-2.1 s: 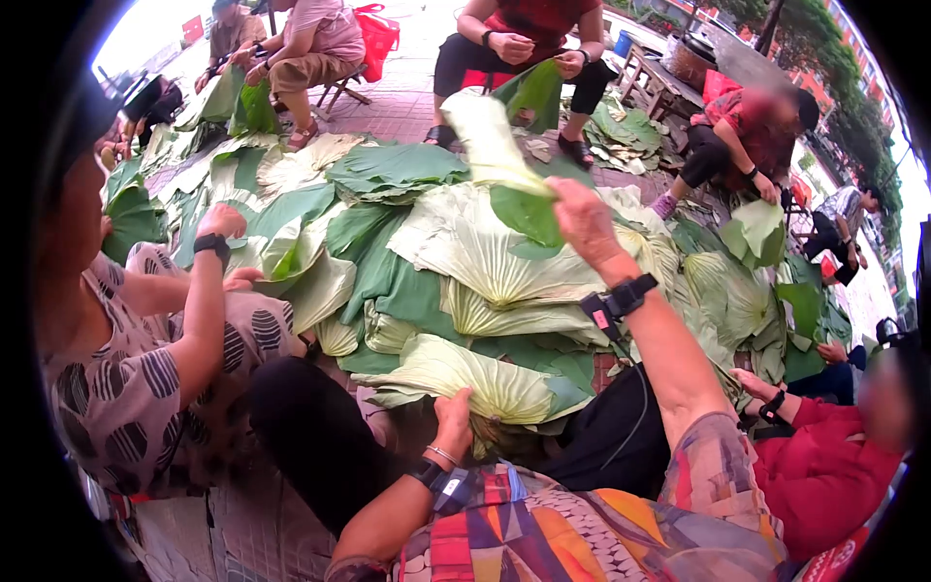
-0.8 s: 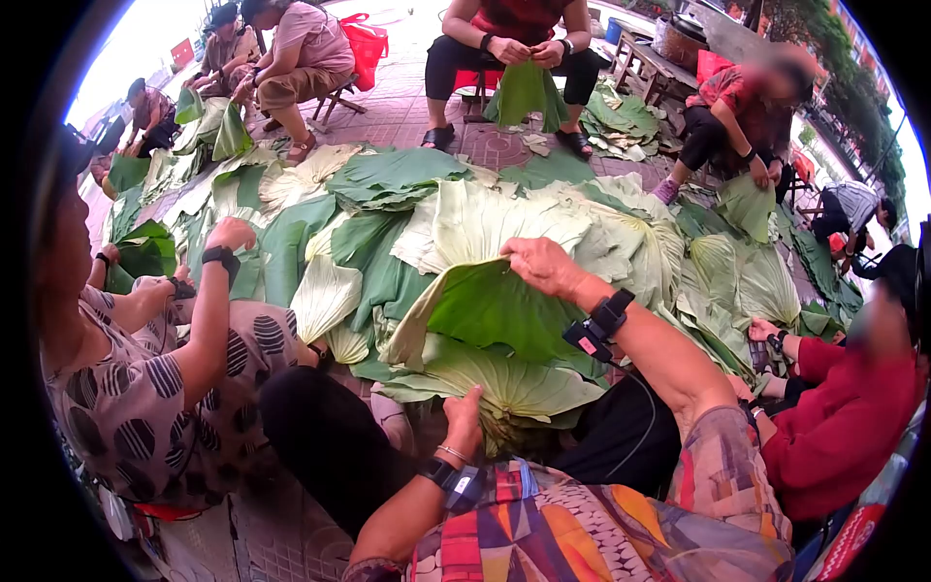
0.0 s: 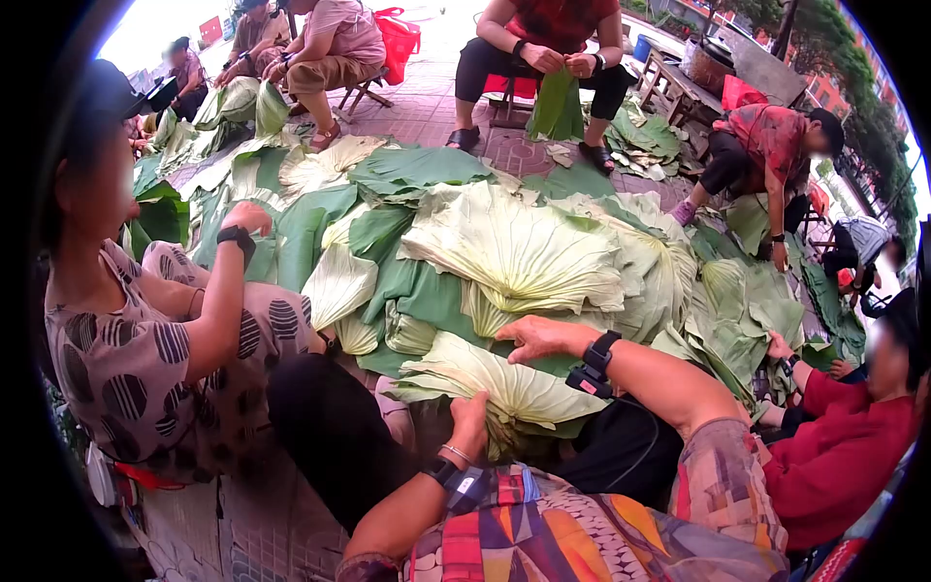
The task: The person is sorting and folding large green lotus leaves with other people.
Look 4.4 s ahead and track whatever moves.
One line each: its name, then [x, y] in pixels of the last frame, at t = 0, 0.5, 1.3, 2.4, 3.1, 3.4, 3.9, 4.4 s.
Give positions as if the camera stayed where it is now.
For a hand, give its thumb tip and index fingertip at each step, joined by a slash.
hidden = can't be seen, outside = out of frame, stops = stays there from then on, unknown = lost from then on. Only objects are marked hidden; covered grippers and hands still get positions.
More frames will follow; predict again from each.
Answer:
bunch of folded lotus leaves: [495, 387] [488, 396] [495, 386] [484, 393] [491, 389] [488, 390] [474, 392] [484, 392]
folded lotus leaf: hidden [488, 362] [541, 129] [509, 250] [509, 250] hidden hidden hidden
folded lotus leaf: hidden hidden hidden [486, 359] [498, 158] [518, 255] stops
right hand: [513, 361]/[500, 333] [518, 377]/[504, 367] [608, 156]/[601, 132] [513, 363]/[499, 360] [595, 188]/[583, 165] [527, 336]/[514, 313] [504, 397]/[493, 377] [551, 250]/[545, 246]

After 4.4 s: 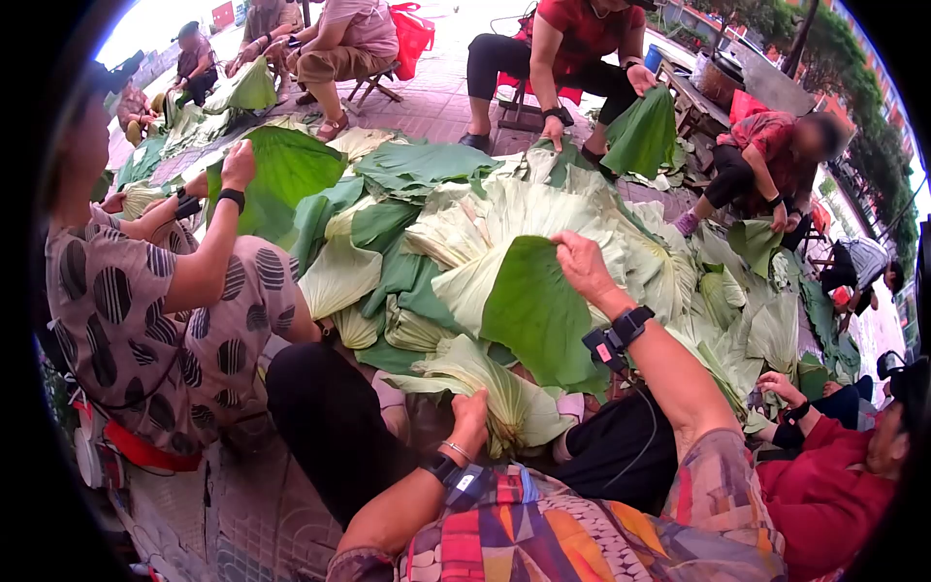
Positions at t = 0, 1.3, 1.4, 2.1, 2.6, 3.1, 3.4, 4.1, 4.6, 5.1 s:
folded lotus leaf: [521, 298] [502, 267] [502, 267] [502, 267] [502, 267] [502, 267] [502, 267] [502, 267] hidden hidden
folded lotus leaf: hidden hidden hidden [499, 358] [577, 186] [603, 243] [603, 243] [603, 243] [603, 243] hidden
folded lotus leaf: hidden hidden hidden hidden hidden hidden hidden [500, 371] [532, 313] [580, 220]
right hand: [562, 242]/[555, 238] [510, 426]/[496, 375] [512, 433]/[497, 379] [532, 356]/[516, 351] [652, 179]/[647, 162] [565, 337]/[561, 320] [506, 405]/[498, 369] [527, 375]/[504, 368] [569, 260]/[557, 249] [598, 260]/[595, 239]

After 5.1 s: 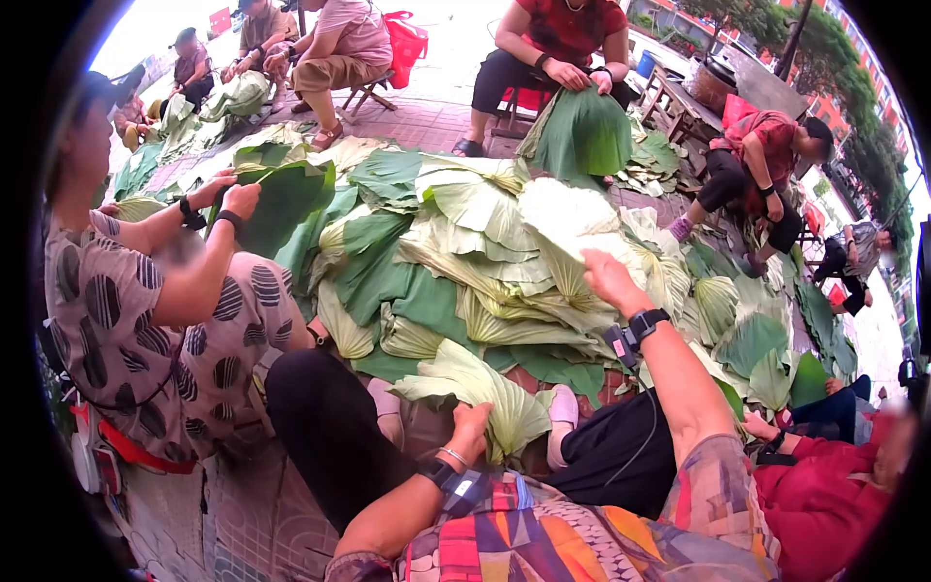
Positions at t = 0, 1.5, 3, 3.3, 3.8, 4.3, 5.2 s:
folded lotus leaf: [570, 230] [612, 295] hidden hidden hidden hidden hidden
folded lotus leaf: hidden [553, 265] [578, 295] [578, 295] hidden hidden hidden
folded lotus leaf: hidden hidden [527, 318] [578, 201] [593, 275] stops
right hand: [589, 270]/[585, 248] [622, 226]/[610, 212] [575, 250]/[566, 245] [630, 206]/[627, 189] [547, 361]/[534, 341] [509, 413]/[489, 379] [589, 267]/[584, 249]

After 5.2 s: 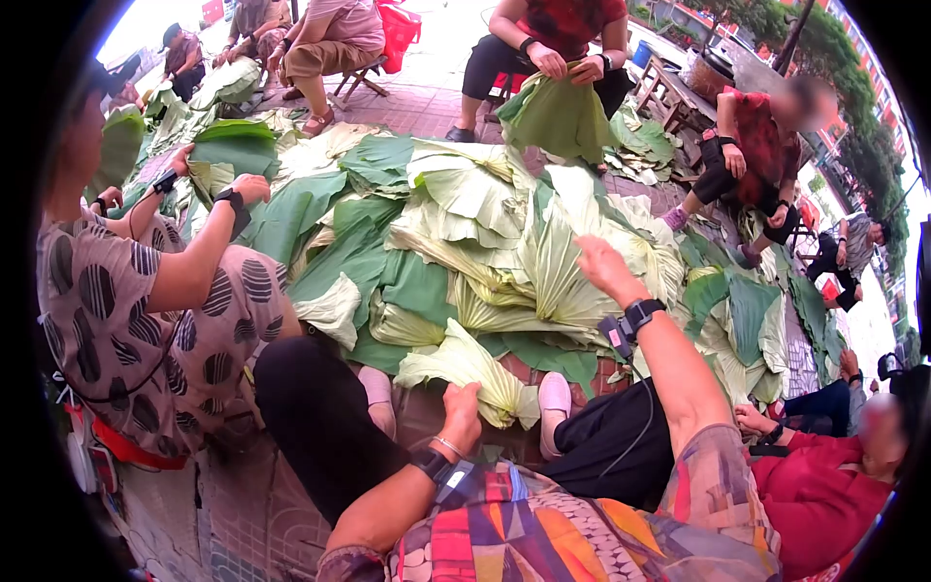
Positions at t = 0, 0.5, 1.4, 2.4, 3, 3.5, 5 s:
folded lotus leaf: [560, 240] [560, 264] hidden hidden hidden hidden hidden
folded lotus leaf: hidden hidden [520, 299] [546, 256] [546, 256] [546, 256] hidden
folded lotus leaf: hidden hidden hidden hidden [499, 324] [573, 183] [553, 264]
right hand: [582, 254]/[578, 236] [514, 407]/[476, 373] [581, 242]/[565, 224] [498, 412]/[474, 371] [543, 280]/[531, 276] [620, 205]/[611, 187] [638, 179]/[638, 160]

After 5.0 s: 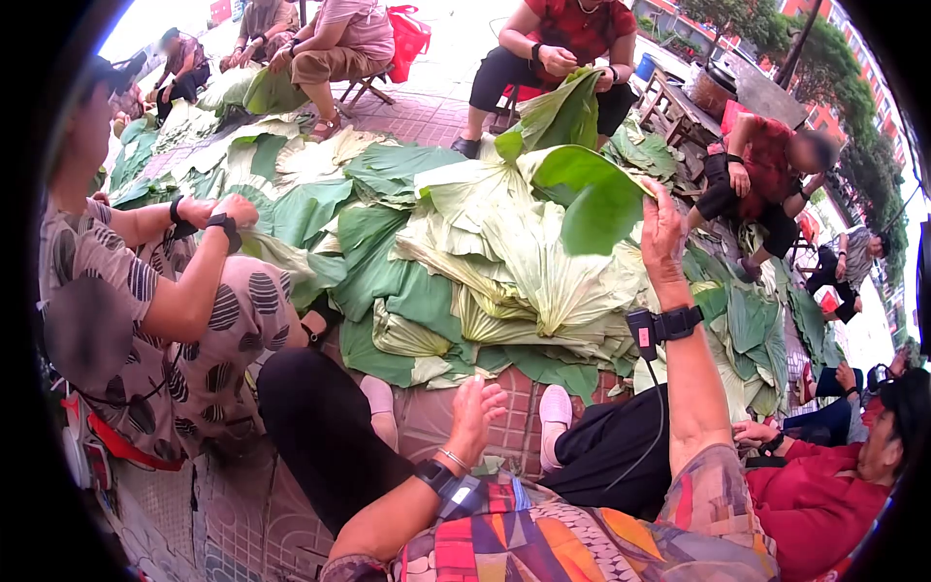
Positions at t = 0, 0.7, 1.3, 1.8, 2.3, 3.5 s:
folded lotus leaf: [589, 194] [553, 262] stops
left hand: [476, 374]/[483, 375] [525, 409]/[525, 401] [559, 407]/[558, 403] [584, 422]/[584, 418] [566, 411]/[569, 412] unknown
right hand: [645, 194]/[646, 175] [531, 354]/[524, 337] [532, 368]/[524, 351] [523, 371]/[514, 352] [518, 352]/[510, 329] unknown

